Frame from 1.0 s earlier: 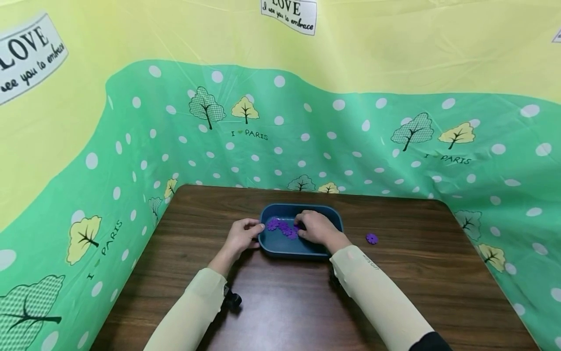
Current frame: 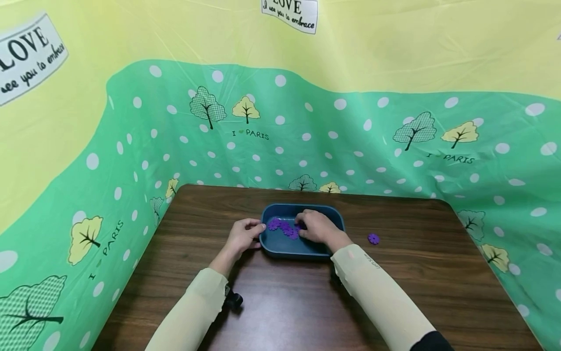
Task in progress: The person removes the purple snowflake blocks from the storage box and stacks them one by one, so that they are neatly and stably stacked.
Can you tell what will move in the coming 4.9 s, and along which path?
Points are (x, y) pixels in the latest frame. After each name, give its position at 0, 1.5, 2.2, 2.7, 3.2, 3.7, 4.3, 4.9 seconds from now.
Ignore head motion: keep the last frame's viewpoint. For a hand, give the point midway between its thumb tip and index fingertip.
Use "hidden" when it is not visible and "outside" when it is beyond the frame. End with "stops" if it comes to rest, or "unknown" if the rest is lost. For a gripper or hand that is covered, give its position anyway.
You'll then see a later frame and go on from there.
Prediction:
purple snowflake block: (298, 228) (322, 222) (343, 223) (344, 225) (344, 225) (357, 228) (374, 237) (372, 237)
right hand: (305, 229) (328, 224) (349, 226) (353, 230) (354, 230) (368, 230) (388, 239) (386, 241)

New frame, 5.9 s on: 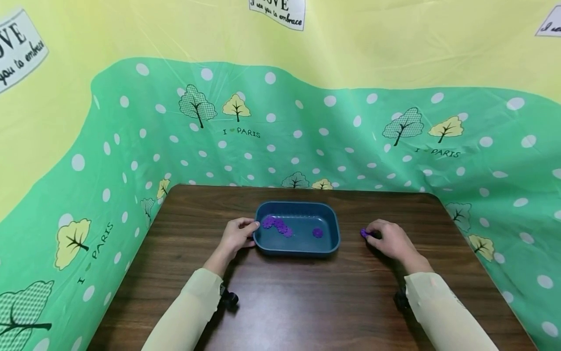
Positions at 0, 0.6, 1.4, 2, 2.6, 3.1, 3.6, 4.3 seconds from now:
right hand: (376, 236) (377, 235) (369, 221) (346, 215) (326, 220) (318, 228) (319, 233) (320, 233)

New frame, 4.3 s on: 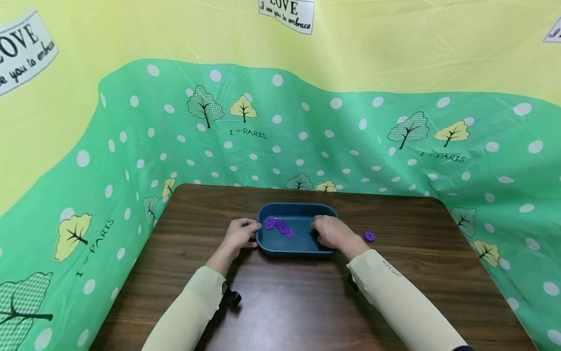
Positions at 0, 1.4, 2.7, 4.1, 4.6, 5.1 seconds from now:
purple snowflake block: hidden (318, 227) (348, 222) (368, 234) stops
right hand: (324, 235) (322, 230) (354, 226) (380, 237) stops

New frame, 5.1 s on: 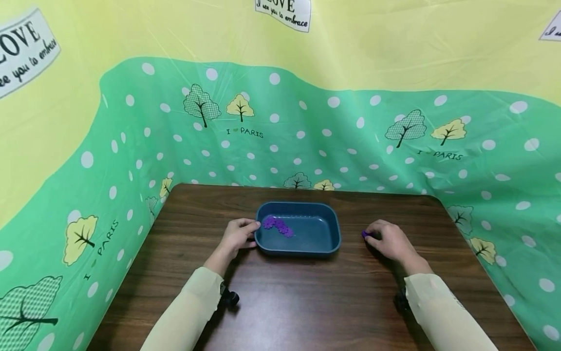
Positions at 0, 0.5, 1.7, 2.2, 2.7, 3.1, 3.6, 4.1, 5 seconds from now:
right hand: (376, 237) (378, 235) (349, 216) (329, 216) (313, 224) (303, 231) (296, 234) stops

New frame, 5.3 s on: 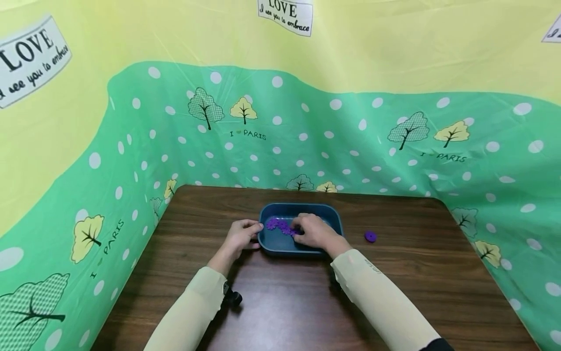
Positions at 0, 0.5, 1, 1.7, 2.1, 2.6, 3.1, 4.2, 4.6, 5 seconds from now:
purple snowflake block: (294, 233) (299, 232) (304, 229) (315, 226) (326, 223) (338, 222) (350, 224) (369, 234) stops
right hand: (300, 235) (306, 234) (310, 231) (322, 228) (332, 225) (347, 224) (359, 226) (382, 236) stops

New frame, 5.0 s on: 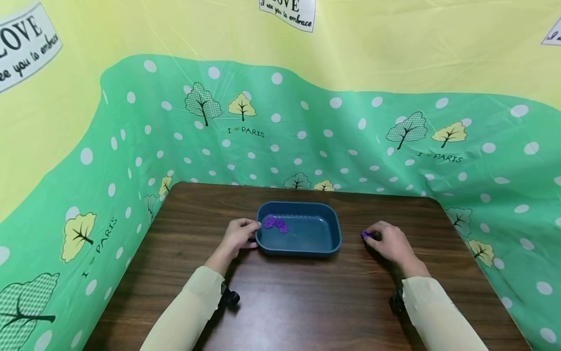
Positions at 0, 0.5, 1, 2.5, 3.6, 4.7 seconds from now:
right hand: (376, 237) (377, 238) (381, 229) (312, 216) (289, 226) (288, 230)

